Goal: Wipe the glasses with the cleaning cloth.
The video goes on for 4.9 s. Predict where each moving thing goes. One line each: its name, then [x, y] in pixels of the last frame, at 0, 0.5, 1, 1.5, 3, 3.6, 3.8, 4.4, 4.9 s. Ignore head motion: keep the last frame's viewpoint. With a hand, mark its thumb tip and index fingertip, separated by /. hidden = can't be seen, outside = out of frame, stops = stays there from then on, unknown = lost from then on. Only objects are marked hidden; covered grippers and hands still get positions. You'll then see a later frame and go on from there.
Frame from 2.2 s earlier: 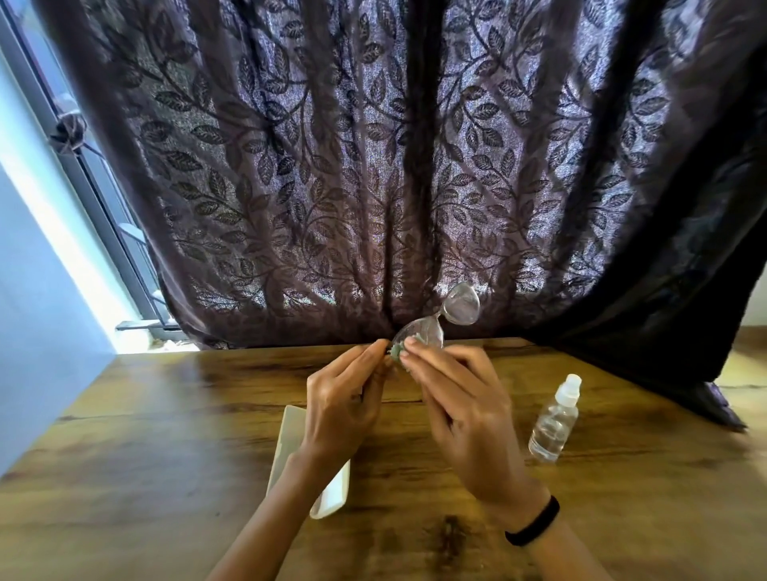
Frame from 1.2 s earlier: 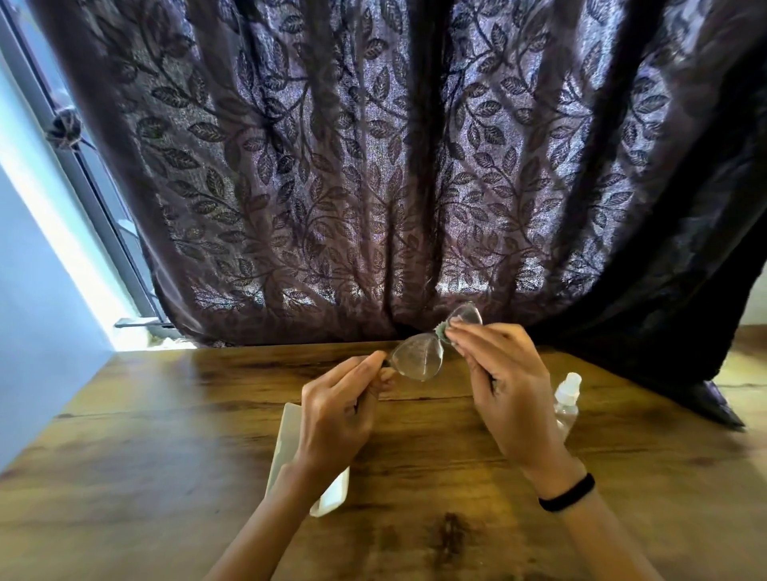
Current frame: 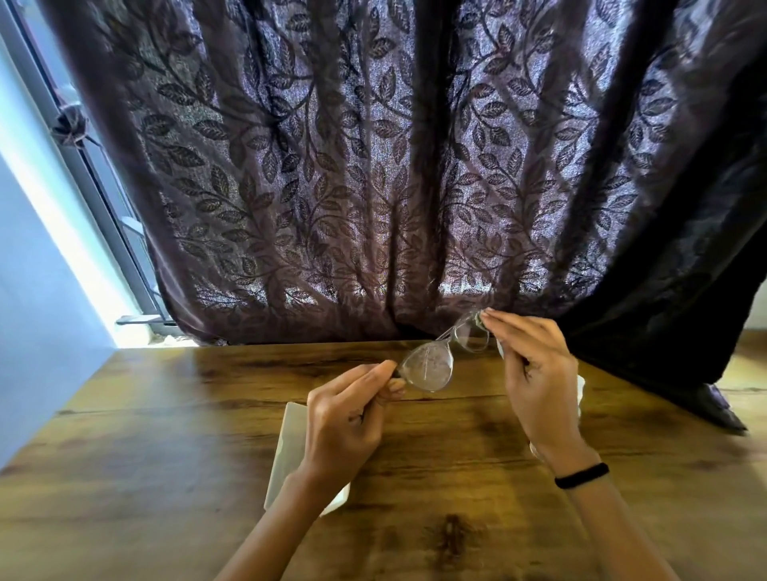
clear-framed glasses: [448, 345] [435, 355] [431, 337] [426, 338] [414, 375] [397, 359] [401, 355] [416, 361] [421, 363]
teal cleaning cloth: [484, 322] [445, 339] [476, 408] [470, 463] [470, 463] [470, 463] [461, 459] [429, 393] [407, 361]
left hand: [392, 379]/[397, 355] [380, 369]/[389, 347] [372, 366]/[372, 341] [362, 360]/[370, 344] [386, 369]/[389, 363] [349, 369]/[356, 360] [348, 370]/[358, 362] [358, 377]/[370, 370] [362, 379]/[372, 372]
right hand: [499, 336]/[486, 308] [464, 357]/[446, 326] [476, 395]/[460, 377] [465, 404]/[461, 385] [433, 349]/[430, 348] [469, 430]/[471, 415] [455, 456]/[467, 427] [421, 379]/[424, 368] [402, 382]/[403, 359]

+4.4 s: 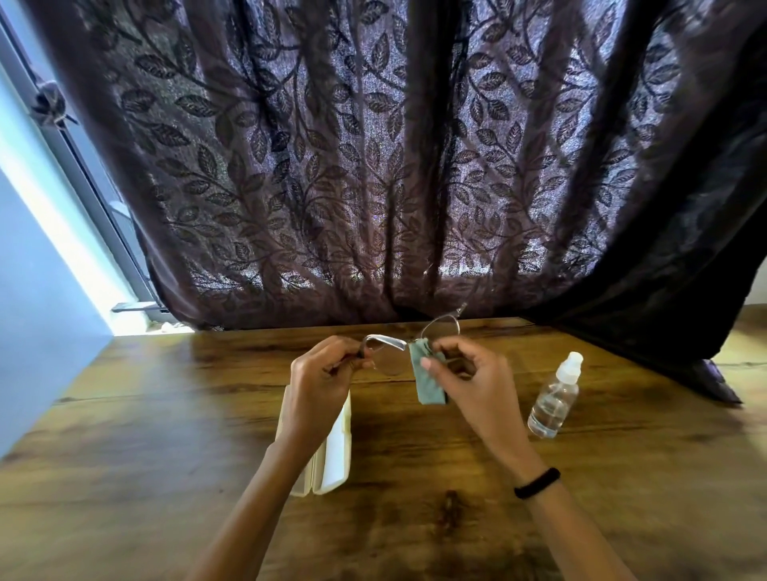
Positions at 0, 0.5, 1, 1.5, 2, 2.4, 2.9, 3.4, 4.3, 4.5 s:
teal cleaning cloth: [427, 373] [405, 341] [390, 357] [392, 350] [410, 344] [391, 356] [472, 325] [441, 330] [435, 336] [444, 338]
left hand: [356, 359]/[368, 351] [360, 360]/[370, 353] [356, 353]/[366, 341] [366, 354]/[373, 342] [372, 352]/[378, 341] [366, 351]/[371, 339] [365, 353]/[373, 343] [364, 356]/[373, 342] [351, 348]/[362, 335] [354, 351]/[365, 336]
right hand: [419, 359]/[422, 348] [400, 362]/[401, 340] [415, 373]/[386, 361] [404, 377]/[380, 350] [409, 375]/[409, 345] [402, 372]/[377, 352] [468, 326]/[461, 296] [456, 338]/[431, 322] [429, 343]/[428, 328] [431, 344]/[440, 328]

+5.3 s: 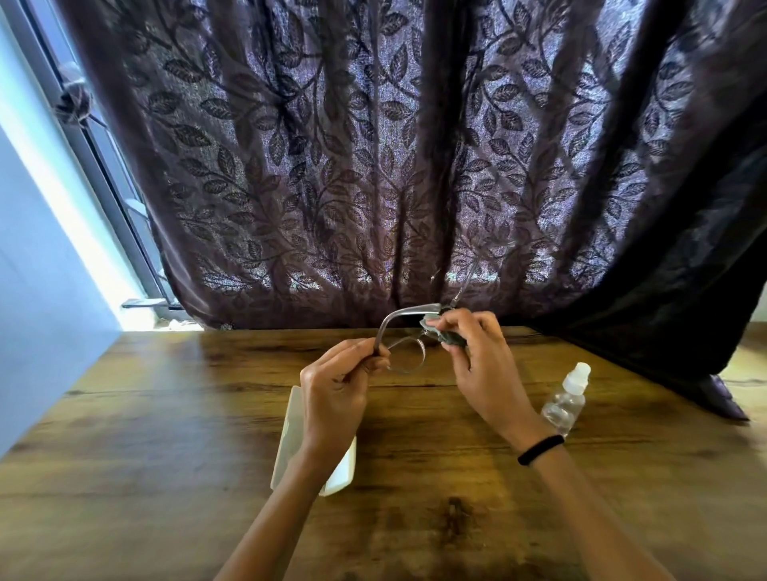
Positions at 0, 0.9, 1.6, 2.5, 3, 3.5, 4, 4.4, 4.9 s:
clear-framed glasses: [422, 337] [425, 337] [422, 345] [447, 316] [451, 310] [425, 361] [417, 358] [411, 369] [412, 368]
teal cleaning cloth: [441, 331] [446, 332] [458, 346] [386, 353] [403, 329] [452, 296] [447, 306] [402, 359] [416, 340]
left hand: [372, 355]/[383, 337] [371, 355]/[388, 339] [370, 350]/[381, 327] [382, 365]/[350, 288] [397, 354]/[343, 278] [401, 361]/[342, 287] [398, 365]/[343, 290] [389, 373]/[343, 297] [393, 364]/[347, 288]
right hand: [447, 342]/[437, 322] [441, 344]/[436, 316] [441, 350]/[461, 331] [383, 367]/[371, 334] [404, 347]/[394, 332] [466, 288]/[458, 279] [459, 295]/[448, 283] [415, 335]/[399, 328] [433, 322]/[420, 316]

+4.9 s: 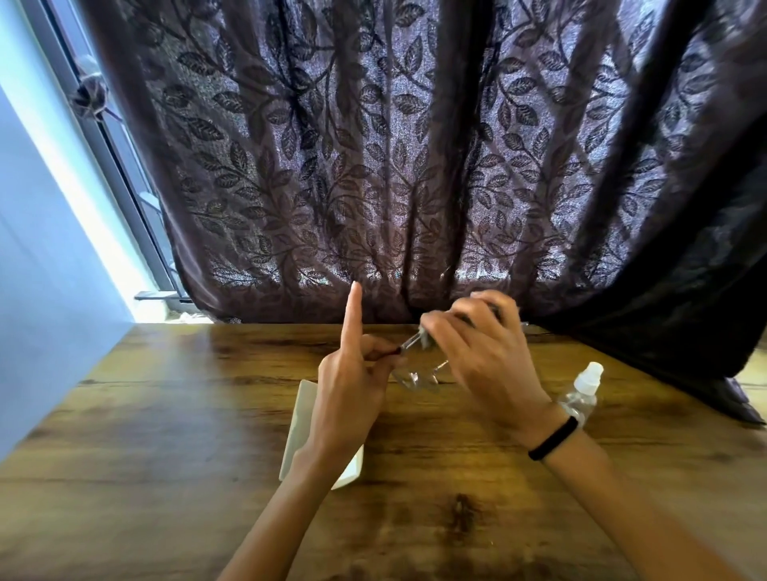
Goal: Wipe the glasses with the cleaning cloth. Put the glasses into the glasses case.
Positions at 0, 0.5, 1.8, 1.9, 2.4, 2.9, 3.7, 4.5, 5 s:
clear-framed glasses: [422, 364] [411, 353] [434, 368] [435, 369] [436, 375] [443, 373] [432, 357] [438, 368] [438, 379]
teal cleaning cloth: [427, 335] [522, 307] [486, 347] [491, 337] [516, 303] [513, 319] [485, 394] [488, 434] [488, 434]
left hand: [403, 360]/[358, 283] [378, 353]/[340, 283] [394, 357]/[400, 336] [393, 359]/[401, 339] [396, 365]/[402, 342] [396, 364]/[397, 344] [383, 349]/[379, 327] [386, 355]/[383, 334] [388, 367]/[388, 348]
right hand: [444, 318]/[431, 312] [517, 293]/[525, 276] [483, 322]/[513, 309] [491, 313]/[520, 300] [526, 279]/[561, 264] [517, 297]/[548, 281] [497, 375]/[495, 362] [488, 347]/[488, 327] [491, 369]/[460, 358]

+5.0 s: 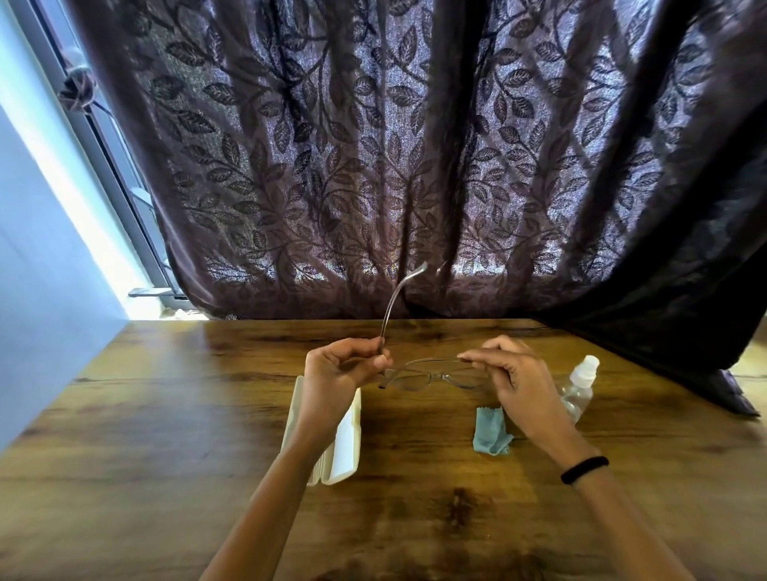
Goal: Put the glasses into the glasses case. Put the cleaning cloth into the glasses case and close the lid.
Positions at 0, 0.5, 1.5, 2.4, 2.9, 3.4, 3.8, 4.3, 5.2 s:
clear-framed glasses: [434, 374] [437, 390] [313, 408] [339, 420] [337, 426] [337, 428] [352, 422] stops
left hand: [384, 362]/[384, 343] [387, 400]/[398, 387] [321, 450]/[305, 431] [343, 461]/[323, 424] [350, 460]/[327, 434] [345, 462]/[326, 437] [343, 458]/[323, 435] [354, 433]/[337, 417] [477, 433]/[511, 410]
right hand: [487, 364]/[456, 353] [475, 358]/[470, 350] [345, 361]/[344, 355] [371, 384]/[371, 378] [364, 389]/[367, 386] [364, 394]/[367, 385] [372, 368]/[371, 366] [478, 395]/[474, 390] [504, 442]/[500, 428]

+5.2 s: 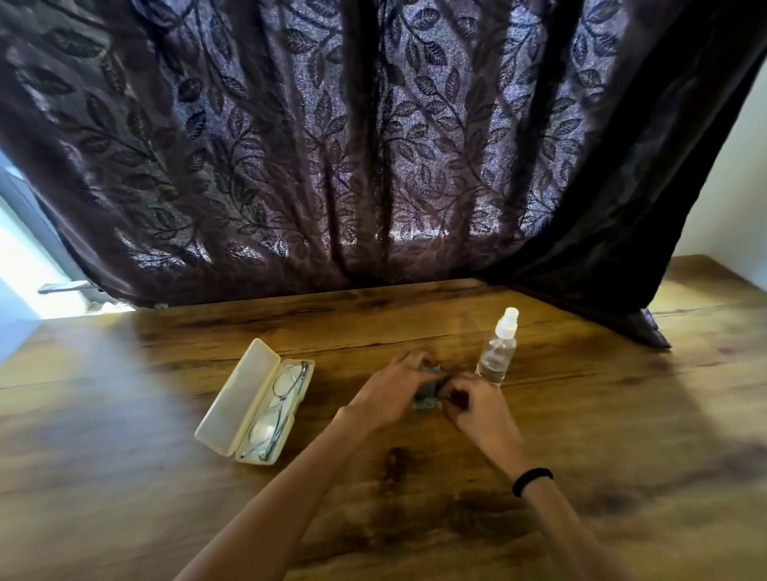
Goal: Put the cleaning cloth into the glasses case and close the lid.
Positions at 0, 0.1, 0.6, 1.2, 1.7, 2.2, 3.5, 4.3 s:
teal cleaning cloth: [427, 391] [426, 389] [425, 394] [395, 389] [390, 394] [387, 397] [321, 383] [242, 408]
left hand: [415, 393]/[447, 368] [412, 389]/[442, 371] [417, 392]/[425, 344] [390, 368]/[390, 363] [367, 404]/[379, 394] [368, 397]/[369, 392] [325, 400]/[315, 393] [264, 425]/[262, 416]
right hand: [440, 399]/[437, 386] [439, 396]/[435, 387] [425, 361]/[423, 363] [421, 348]/[419, 349] [430, 403]/[420, 398] [430, 389]/[420, 385] [373, 350]/[374, 345] [282, 366]/[275, 340]

